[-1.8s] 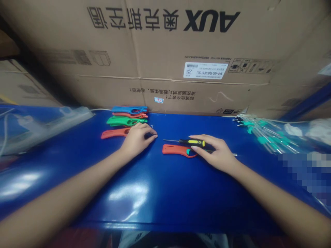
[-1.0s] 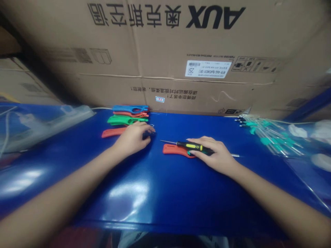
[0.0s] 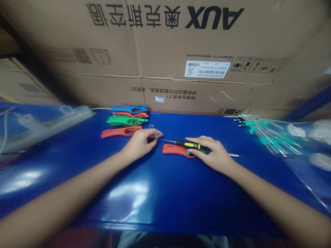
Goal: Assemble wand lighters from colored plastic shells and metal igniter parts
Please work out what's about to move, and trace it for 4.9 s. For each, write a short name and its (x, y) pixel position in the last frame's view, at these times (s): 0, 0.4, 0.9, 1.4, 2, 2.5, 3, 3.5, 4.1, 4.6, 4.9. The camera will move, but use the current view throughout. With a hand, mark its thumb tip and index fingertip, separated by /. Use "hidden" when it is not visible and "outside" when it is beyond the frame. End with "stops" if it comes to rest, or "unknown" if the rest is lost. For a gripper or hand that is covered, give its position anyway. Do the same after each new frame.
black and yellow screwdriver: (189, 145) (188, 145) (194, 137) (206, 119) (204, 135) (204, 136) (204, 137) (204, 136) (203, 138) (203, 137) (200, 137)
orange wand lighter with green trigger: (184, 151) (184, 151) (184, 151) (190, 156) (191, 159) stops
small metal screw: (157, 138) (156, 136) (161, 131) (167, 136) (176, 159) (176, 160) (176, 160) (177, 161) (177, 161) (181, 162) (177, 162)
left hand: (155, 140)/(162, 136) (153, 138)/(160, 133) (156, 140)/(161, 132) (174, 161)/(176, 150) (179, 164)/(179, 157) (177, 163)/(178, 163) (177, 163)/(178, 164) (177, 164)/(178, 165) (177, 164)/(177, 165) (180, 168)/(180, 162) (177, 170)/(182, 156)
right hand: (190, 150)/(185, 140) (188, 150)/(183, 140) (195, 142)/(193, 135) (215, 109)/(210, 115) (211, 122)/(209, 127) (211, 123)/(209, 127) (211, 123)/(210, 128) (211, 124)/(210, 128) (204, 131)/(214, 114) (198, 141)/(209, 114) (195, 144)/(206, 118)

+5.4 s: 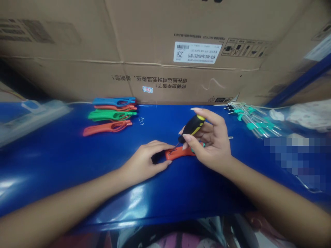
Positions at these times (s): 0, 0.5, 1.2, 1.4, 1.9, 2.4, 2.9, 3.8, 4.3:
black and yellow screwdriver: (190, 129) (185, 131) (190, 131) (194, 130) (199, 131) (195, 134) (203, 133) (196, 131) (197, 136)
orange wand lighter with green trigger: (184, 152) (183, 153) (193, 152) (196, 151) stops
left hand: (171, 161)/(176, 149) (171, 161)/(175, 150) (183, 163)/(188, 151) (186, 163)/(190, 151) stops
right hand: (184, 139)/(194, 111) (182, 145)/(185, 113) (189, 132)/(182, 118) (193, 132)/(187, 117) (198, 133)/(192, 113) (203, 136)/(187, 122) (195, 135)/(191, 117) (204, 129)/(190, 114) (198, 138)/(191, 123)

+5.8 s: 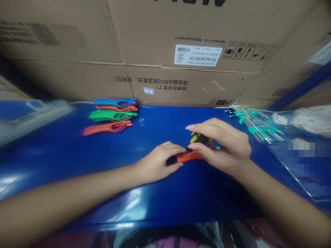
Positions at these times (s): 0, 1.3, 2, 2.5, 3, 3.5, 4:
black and yellow screwdriver: (195, 140) (192, 139) (194, 139) (194, 133) (196, 140) (195, 140) (194, 135)
right hand: (192, 143)/(185, 128) (194, 144)/(182, 122) (196, 140)/(187, 123) (202, 129)/(185, 116) (202, 138)/(186, 129) (192, 143)/(184, 131) (196, 136)/(184, 119)

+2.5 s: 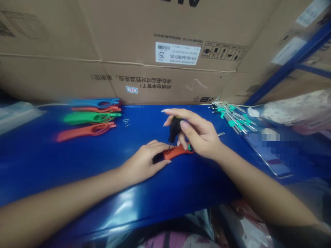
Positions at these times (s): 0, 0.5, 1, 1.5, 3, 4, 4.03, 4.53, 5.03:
black and yellow screwdriver: (174, 130) hidden (178, 139) (181, 134) (178, 135) hidden hidden hidden hidden
orange wand lighter with green trigger: (180, 150) (181, 149) (180, 151) (180, 152) (178, 152) (168, 108) stops
green plastic shell: (90, 118) (90, 118) (90, 118) (90, 118) (90, 118) (90, 118) (90, 118) (90, 118) (81, 119)
left hand: (171, 160)/(175, 149) (171, 160)/(174, 151) (171, 161)/(174, 152) (171, 161)/(175, 150) (172, 161)/(175, 152) (154, 113)/(158, 109) (154, 113)/(157, 109) (146, 118)/(148, 112) (86, 135)/(89, 126)
right hand: (182, 126)/(165, 114) (181, 134)/(166, 127) (173, 140)/(164, 129) (177, 133)/(164, 117) (167, 143)/(172, 128) (214, 118)/(213, 116) (215, 120)/(213, 117) (222, 130)/(213, 124) (202, 121)/(201, 122)

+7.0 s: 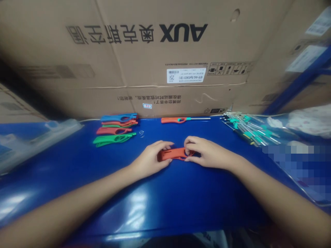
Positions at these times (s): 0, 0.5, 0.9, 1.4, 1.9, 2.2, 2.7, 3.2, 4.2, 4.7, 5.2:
orange plastic shell half: (175, 153) (177, 151) (185, 153) (176, 168) (176, 162) (176, 162) (177, 163) (179, 162) (179, 162) (174, 156) (170, 154)
orange plastic shell half: (174, 156) (175, 155) (167, 151) (172, 150) (174, 149) (174, 149) (174, 149) (174, 149) (165, 142) stops
metal igniter with wires: hidden hidden hidden hidden hidden hidden hidden hidden hidden (222, 109) (185, 142)
left hand: (170, 159)/(175, 146) (166, 160)/(173, 147) (167, 156)/(171, 143) (169, 155)/(171, 142) (165, 161)/(173, 154) (165, 161)/(173, 154) (165, 161)/(172, 154) (166, 161)/(173, 154) (173, 167)/(178, 160) (167, 161)/(174, 156) (167, 151)/(162, 135)
right hand: (186, 159)/(189, 157) (188, 157)/(184, 148) (193, 145)/(197, 151) (186, 159)/(186, 156) (189, 157)/(186, 157) (188, 157)/(185, 156) (188, 156)/(185, 156) (198, 139)/(195, 138) (252, 124)/(251, 120) (225, 115)/(227, 113) (187, 146)/(184, 141)

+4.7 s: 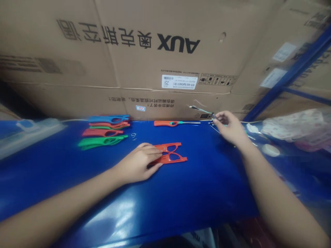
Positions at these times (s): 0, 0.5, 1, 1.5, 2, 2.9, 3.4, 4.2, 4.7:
orange plastic shell half: (168, 159) (164, 157) (159, 157) (159, 156) (159, 156) (160, 156) (161, 157) (164, 156) (164, 157)
metal igniter with wires: (211, 115) (178, 145) (176, 157) (173, 160) (171, 161) (169, 163) (169, 163) (180, 154) (181, 151)
left hand: (161, 164)/(167, 159) (160, 154)/(156, 138) (162, 162)/(165, 152) (161, 162)/(164, 158) (161, 163)/(165, 159) (164, 167)/(164, 163) (160, 166)/(167, 163) (163, 171)/(168, 158) (158, 157)/(163, 151)
right hand: (214, 120)/(215, 119) (181, 149)/(177, 144) (175, 160)/(172, 159) (173, 164)/(169, 162) (173, 164)/(169, 161) (176, 161)/(170, 160) (174, 163)/(171, 163) (177, 156)/(192, 160) (178, 152)/(193, 157)

